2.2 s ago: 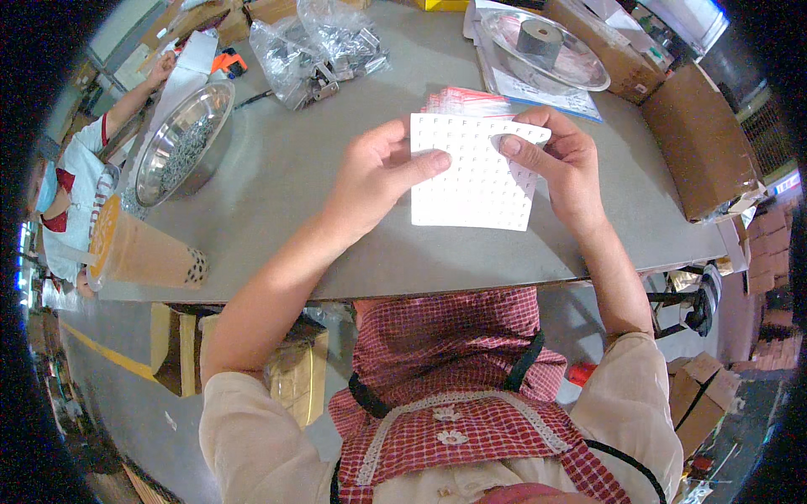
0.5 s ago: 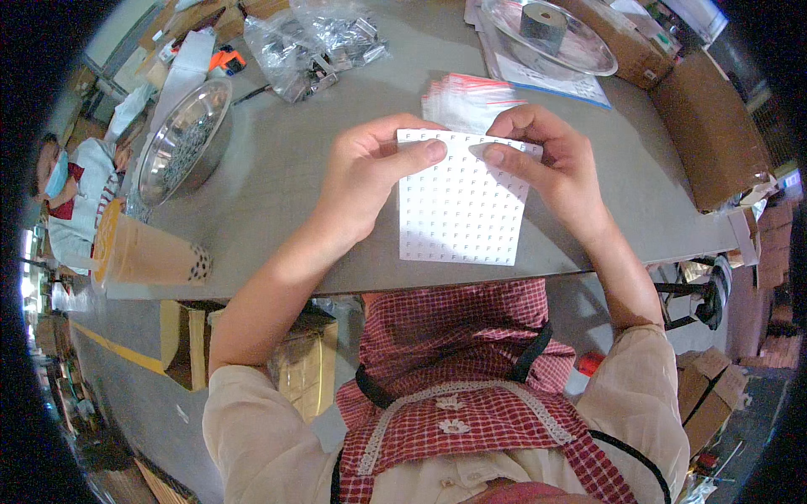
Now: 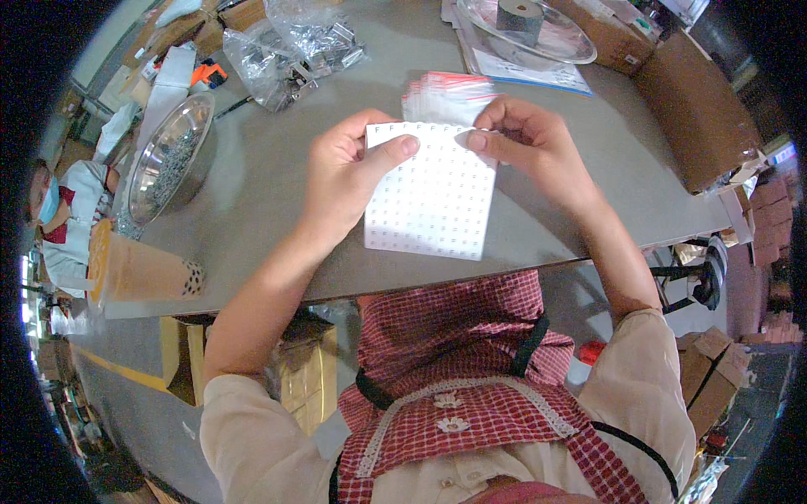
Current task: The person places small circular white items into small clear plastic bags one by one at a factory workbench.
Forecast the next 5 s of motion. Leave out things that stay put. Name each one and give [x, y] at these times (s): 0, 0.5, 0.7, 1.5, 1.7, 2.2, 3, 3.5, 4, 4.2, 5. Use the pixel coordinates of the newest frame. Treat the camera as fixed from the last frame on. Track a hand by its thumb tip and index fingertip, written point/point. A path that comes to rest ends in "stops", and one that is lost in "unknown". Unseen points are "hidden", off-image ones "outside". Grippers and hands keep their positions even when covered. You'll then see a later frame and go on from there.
white sticker sheet: [430, 192] [428, 202] [427, 206] [427, 211] [423, 210] [429, 210] [430, 207] [422, 213] [431, 212] [431, 215] [441, 216]
left hand: [416, 143]/[411, 140] [421, 150]/[413, 149] [423, 155]/[417, 153] [424, 159]/[419, 160] [421, 158]/[416, 161] [423, 159]/[421, 156] [422, 157]/[421, 156] [426, 160]/[423, 154] [427, 162]/[423, 158] [429, 163]/[426, 158] [432, 157]/[436, 159]
right hand: [474, 144]/[479, 138] [485, 151]/[482, 138] [485, 165]/[478, 152] [544, 119]/[563, 112] [506, 108]/[509, 107] [528, 105]/[532, 93] [518, 115]/[515, 102] [474, 175]/[458, 155] [526, 126]/[525, 118] [540, 108]/[542, 109] [485, 98]/[496, 90]

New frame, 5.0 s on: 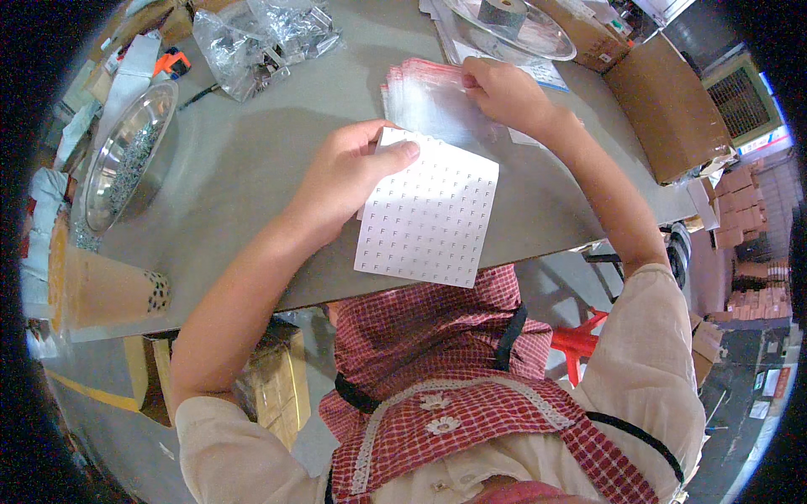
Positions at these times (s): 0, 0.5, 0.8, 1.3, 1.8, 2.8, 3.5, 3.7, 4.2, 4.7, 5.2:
white sticker sheet: [427, 209] [426, 211] [427, 214] [425, 214] [431, 223] [439, 228] [443, 225] [441, 227] [441, 226] [442, 228] [440, 234]
left hand: [420, 147]/[421, 149] [417, 153]/[422, 153] [419, 157]/[423, 155] [415, 155]/[419, 156] [423, 158]/[427, 162] [423, 160]/[423, 168] [422, 155]/[428, 169] [422, 155]/[427, 170] [417, 154]/[425, 173] [418, 155]/[422, 163] [417, 157]/[419, 159]
right hand: [463, 88]/[474, 80] [480, 121]/[480, 112] [448, 146]/[442, 134] [522, 98]/[523, 104] [514, 98]/[522, 92] [448, 154]/[444, 140] [482, 92]/[485, 98] [469, 105]/[480, 107] [468, 95]/[467, 87] [509, 103]/[515, 91] [441, 160]/[441, 142]

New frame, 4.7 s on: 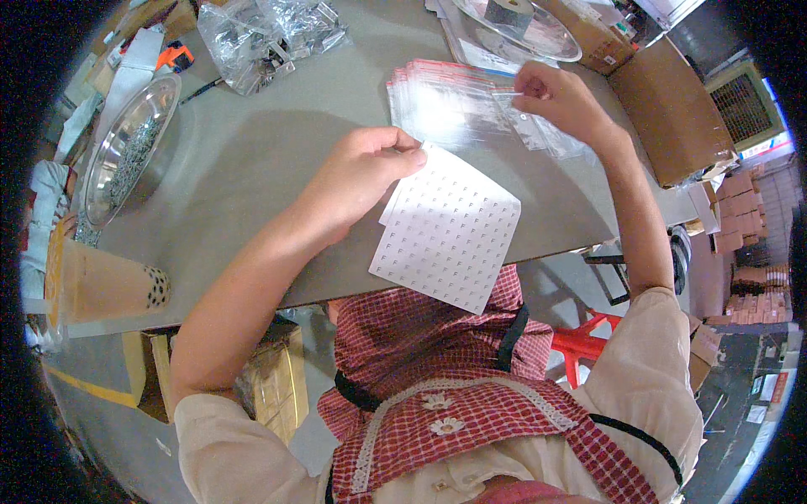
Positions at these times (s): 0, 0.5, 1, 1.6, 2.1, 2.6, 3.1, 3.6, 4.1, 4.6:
white sticker sheet: [448, 228] [447, 234] [448, 229] [449, 222] [446, 229] [449, 204] [441, 183] [443, 207] [437, 217] [430, 221]
bunch of small clear zip bags: [549, 134] [549, 134] [549, 134] [562, 124] [572, 110] [543, 32] hidden hidden hidden hidden
left hand: [425, 154]/[429, 162] [425, 155]/[426, 157] [426, 154]/[425, 160] [419, 149]/[421, 158] [420, 155]/[423, 164] [413, 133]/[416, 140] [403, 113]/[406, 124] [439, 166]/[441, 150] [430, 154]/[425, 153] [425, 153]/[416, 156]
right hand: [516, 104]/[522, 92] [449, 159]/[450, 141] [497, 104]/[513, 98] [558, 146]/[569, 106] [575, 127]/[575, 112] [536, 31]/[542, 21] [480, 152]/[474, 142] [485, 157]/[482, 151] [473, 161]/[477, 146] [477, 167]/[477, 151]

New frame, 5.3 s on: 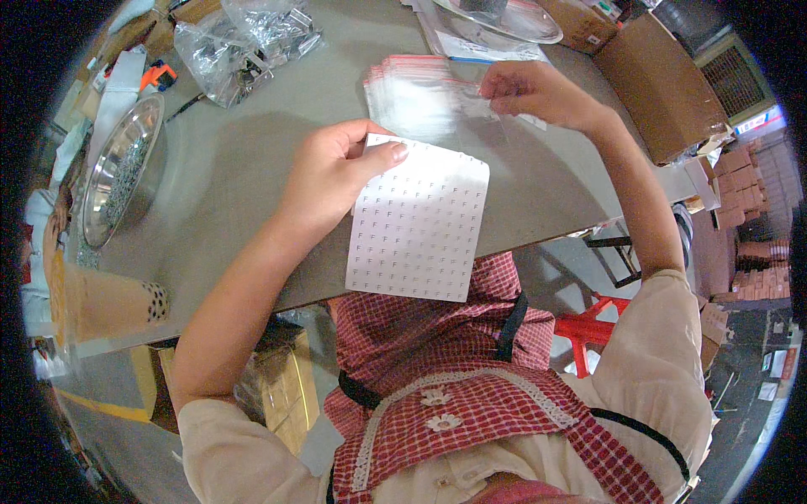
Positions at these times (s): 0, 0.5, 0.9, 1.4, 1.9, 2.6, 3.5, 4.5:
right hand: [494, 104]/[496, 94] [460, 126]/[467, 112] [443, 170]/[440, 149] [468, 93]/[488, 93] [498, 105]/[500, 101] [424, 145]/[429, 133] [471, 86]/[488, 87] [506, 94]/[508, 78]

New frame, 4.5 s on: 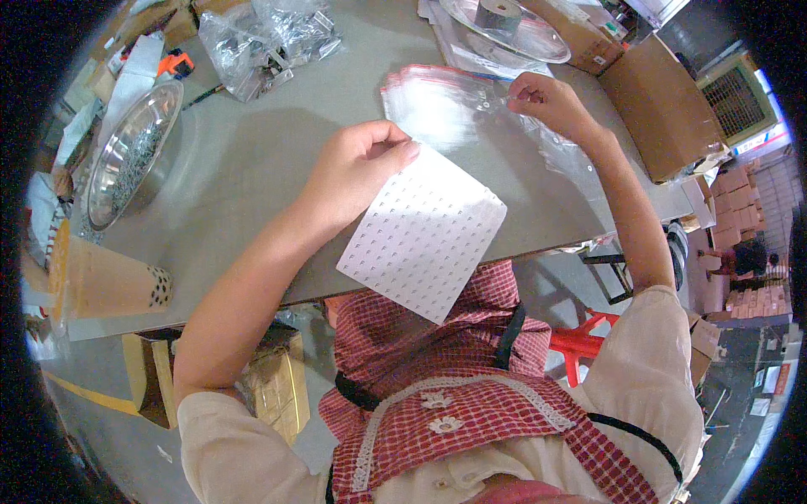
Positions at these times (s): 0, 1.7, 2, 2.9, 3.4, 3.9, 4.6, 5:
white sticker sheet: [422, 233] [504, 214] [509, 212] [492, 245] [490, 230] [498, 186] [468, 165] [446, 121]
bunch of small clear zip bags: [559, 149] [559, 149] [559, 149] [559, 149] [559, 149] [556, 126] [566, 24] [539, 36]
left hand: [414, 148]/[412, 157] [529, 147]/[518, 142] [514, 132]/[506, 134] [493, 164]/[488, 170] [485, 147]/[482, 151] [459, 96]/[465, 98] [424, 78]/[431, 82] [391, 51]/[397, 58]
right hand: [511, 109]/[514, 94] [537, 102]/[534, 82] [532, 134]/[534, 120] [495, 100]/[492, 92] [528, 118]/[524, 82] [539, 150]/[551, 107] [549, 18]/[562, 14] [533, 8]/outside

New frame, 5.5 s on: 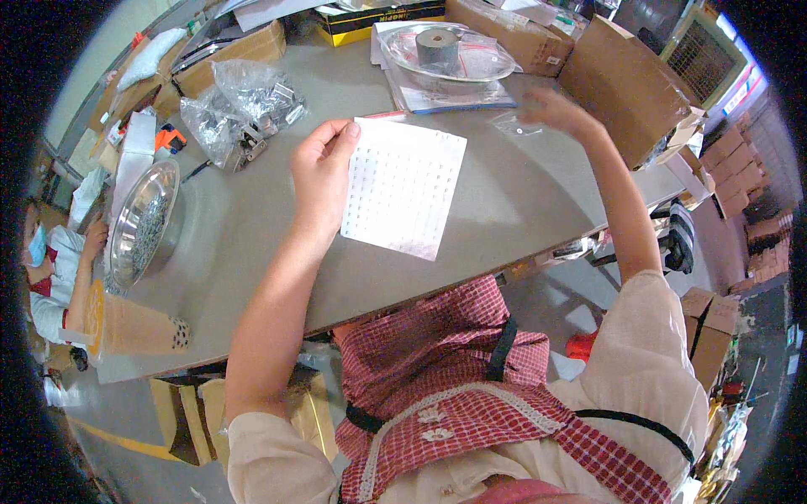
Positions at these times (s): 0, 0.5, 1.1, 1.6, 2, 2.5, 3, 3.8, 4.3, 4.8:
white sticker sheet: [403, 186] [410, 188] [410, 179] [410, 198] [405, 206] [448, 283] [447, 281] [445, 260] [426, 220] [428, 221]
small clear zip bag: [516, 123] [514, 48] hidden hidden hidden hidden hidden hidden hidden hidden
left hand: [353, 129]/[361, 132] [358, 130]/[365, 132] [367, 125]/[378, 130] [397, 155]/[397, 146] [388, 156]/[393, 160] [470, 241]/[460, 241] [464, 234]/[449, 237] [442, 201]/[430, 211] [407, 163]/[403, 168] [421, 178]/[423, 170]
right hand: [519, 116]/[522, 106] [510, 47]/[516, 47] [457, 144]/[453, 138] [458, 149]/[456, 138] [459, 172]/[443, 163] [408, 150]/[417, 148] [451, 139]/[456, 132] [448, 140]/[431, 127] [459, 163]/[455, 146] [463, 172]/[460, 163]

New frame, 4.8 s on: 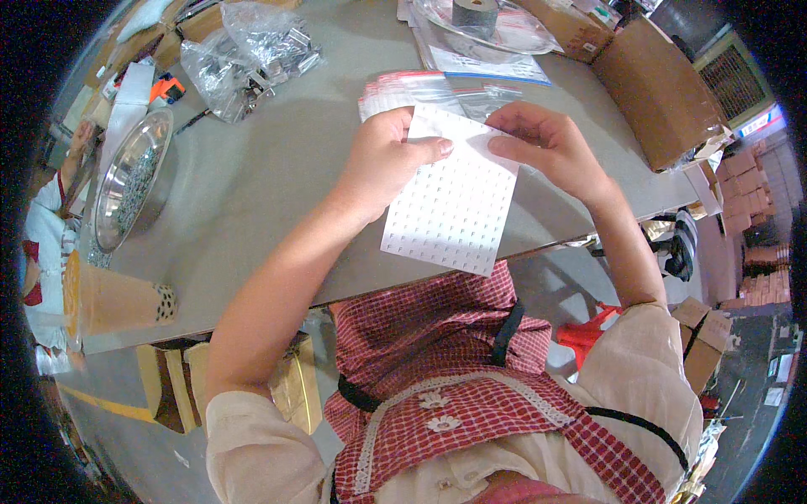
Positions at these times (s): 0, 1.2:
white sticker sheet: [453, 192] [441, 206]
left hand: [452, 143]/[454, 135] [439, 147]/[436, 144]
right hand: [497, 143]/[493, 133] [479, 119]/[472, 109]

